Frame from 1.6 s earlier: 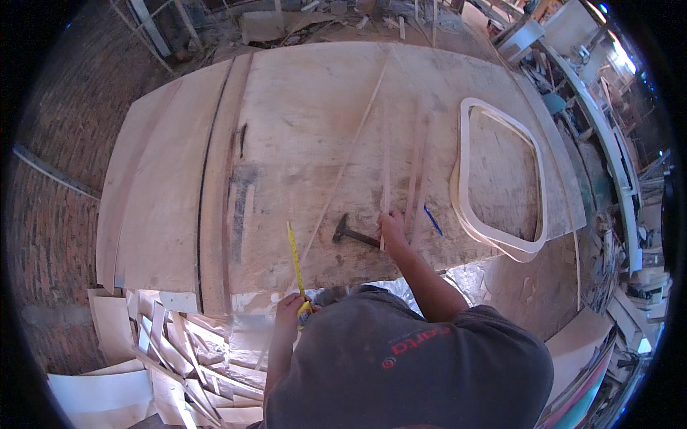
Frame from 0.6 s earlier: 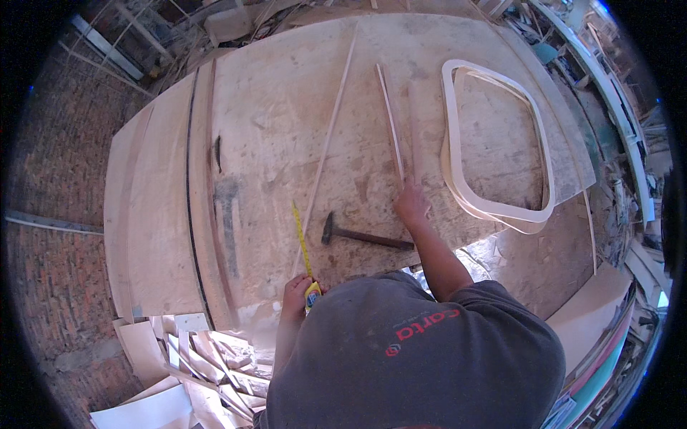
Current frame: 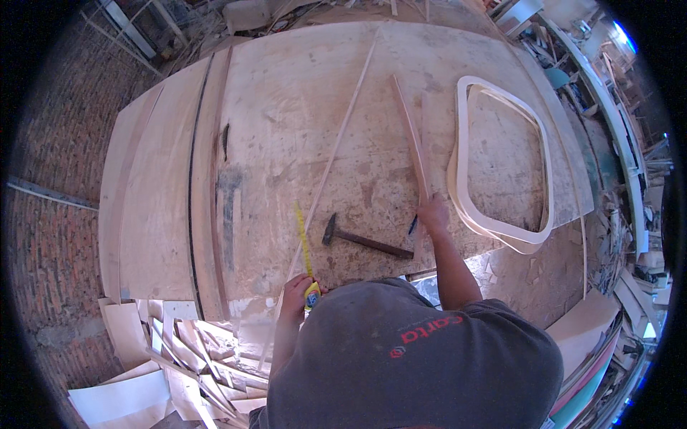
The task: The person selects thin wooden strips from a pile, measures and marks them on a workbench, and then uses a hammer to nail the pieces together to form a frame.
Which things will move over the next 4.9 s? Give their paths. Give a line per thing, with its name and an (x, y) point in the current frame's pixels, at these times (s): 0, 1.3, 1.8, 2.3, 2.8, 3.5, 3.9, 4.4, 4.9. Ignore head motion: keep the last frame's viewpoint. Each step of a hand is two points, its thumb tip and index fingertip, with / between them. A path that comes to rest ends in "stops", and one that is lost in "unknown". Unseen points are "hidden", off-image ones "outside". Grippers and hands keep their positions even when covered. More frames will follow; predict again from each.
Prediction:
blue pen: (413, 224) (413, 224) (415, 209) (420, 194) (421, 185) stops
bunch of thin wooden strips: (416, 157) (358, 166) stops
left hand: (310, 279)/(316, 280) (305, 283)/(312, 284) (310, 285)/(316, 287) (310, 288)/(315, 292) (309, 290)/(312, 294) stops
right hand: (419, 207)/(434, 196) (362, 221)/(366, 220) (413, 219)/(420, 222) (403, 199)/(403, 199) (399, 191)/(398, 190) stops

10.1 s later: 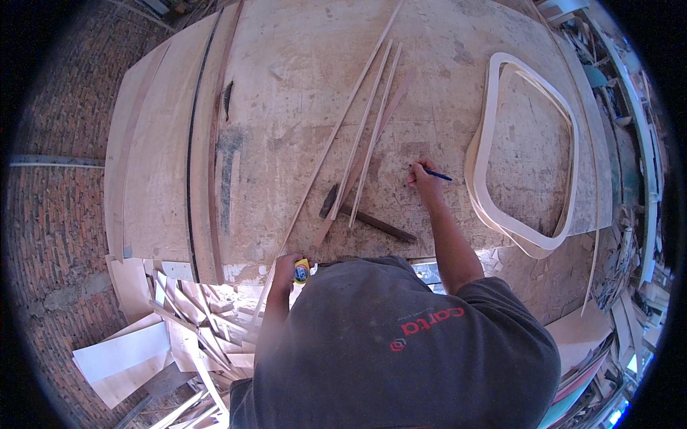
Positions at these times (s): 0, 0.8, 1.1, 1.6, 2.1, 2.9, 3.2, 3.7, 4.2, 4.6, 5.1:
blue pen: (430, 173) (430, 172) (430, 171) (434, 168) (436, 138) (436, 142) (436, 142) (438, 140) stops
right hand: (414, 164)/(412, 165) (414, 164)/(412, 165) (414, 164)/(412, 166) (415, 160)/(414, 160) (419, 138)/(419, 136) (418, 139)/(417, 138) (418, 140)/(417, 138) (420, 141)/(419, 140) stops

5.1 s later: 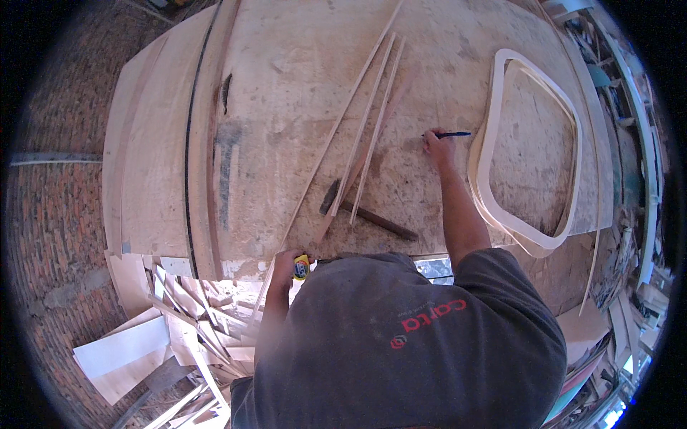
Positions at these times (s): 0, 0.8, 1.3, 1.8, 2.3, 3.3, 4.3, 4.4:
yellow tape measure: (302, 265) (301, 266) (300, 266) (300, 267) (301, 266) (256, 295) hidden hidden
blue pen: (447, 134) (440, 135) (440, 135) (445, 137) (438, 145) hidden (364, 153) (390, 124)
left hand: (301, 253)/(308, 255) (299, 253)/(306, 256) (299, 252)/(306, 255) (299, 253)/(306, 255) (300, 253)/(307, 256) (277, 298)/(268, 295) (277, 269)/(263, 262) (264, 280)/(254, 277)
right hand: (428, 134)/(427, 136) (427, 131)/(423, 130) (427, 131)/(424, 129) (431, 131)/(428, 129) (423, 136)/(426, 130) (389, 153)/(397, 140) (337, 166)/(338, 157) (370, 141)/(369, 130)

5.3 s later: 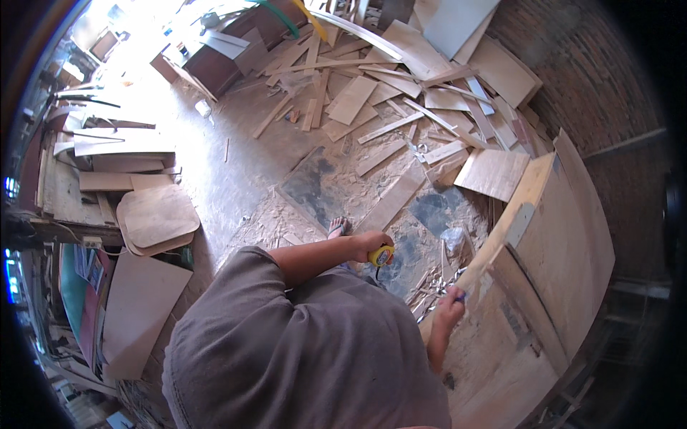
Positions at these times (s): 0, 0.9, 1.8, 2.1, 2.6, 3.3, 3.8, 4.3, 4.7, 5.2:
yellow tape measure: (381, 255) (400, 178) hidden hidden hidden (401, 218) (406, 216) stops
blue pen: (462, 297) (408, 170) hidden hidden hidden (410, 218) stops
left hand: (393, 244)/(394, 250) (394, 181)/(397, 175) (327, 156)/(323, 159) (314, 135)/(310, 138) (315, 144)/(312, 147) (311, 131)/(308, 134) stops
right hand: (454, 288)/(447, 288) (391, 179)/(404, 176) (434, 234)/(438, 235) (430, 213)/(432, 217) (411, 203)/(413, 220) (395, 209)/(398, 223) (399, 208)/(404, 222) stops

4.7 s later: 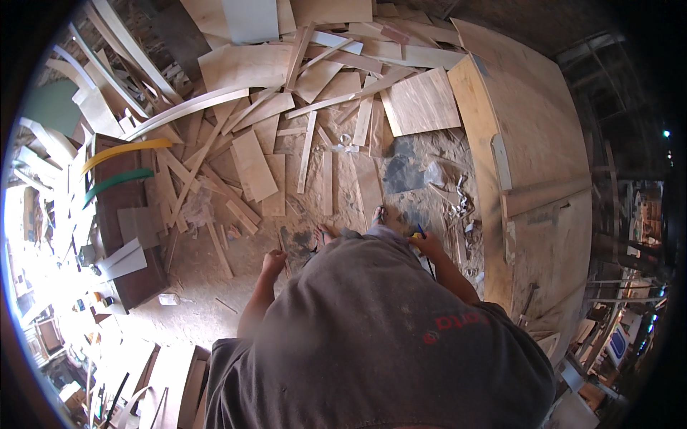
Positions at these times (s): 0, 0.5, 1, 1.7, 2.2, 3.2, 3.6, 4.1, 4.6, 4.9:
yellow tape measure: (416, 237) (416, 238) (416, 238) (416, 238) (417, 237) (415, 227) (449, 178) (516, 123) (521, 121) (510, 100)
blue pen: (421, 232) (422, 233) (422, 234) (420, 233) (421, 231) (420, 220) (455, 177) (522, 120) (526, 117) (514, 101)
left hand: (285, 254)/(283, 254) (286, 252)/(284, 253) (287, 253)/(286, 254) (288, 256)/(287, 256) (288, 258)/(286, 258) (291, 251)/(290, 253) (296, 244)/(294, 244) (308, 215)/(304, 219) (315, 186)/(309, 191) (293, 173)/(286, 176)
right hand: (408, 240)/(418, 239) (408, 241)/(419, 240) (408, 241)/(418, 240) (409, 241)/(418, 239) (409, 240)/(419, 239) (408, 230)/(418, 226) (439, 183)/(450, 180) (508, 120)/(522, 131) (517, 115)/(536, 127) (482, 103)/(494, 104)

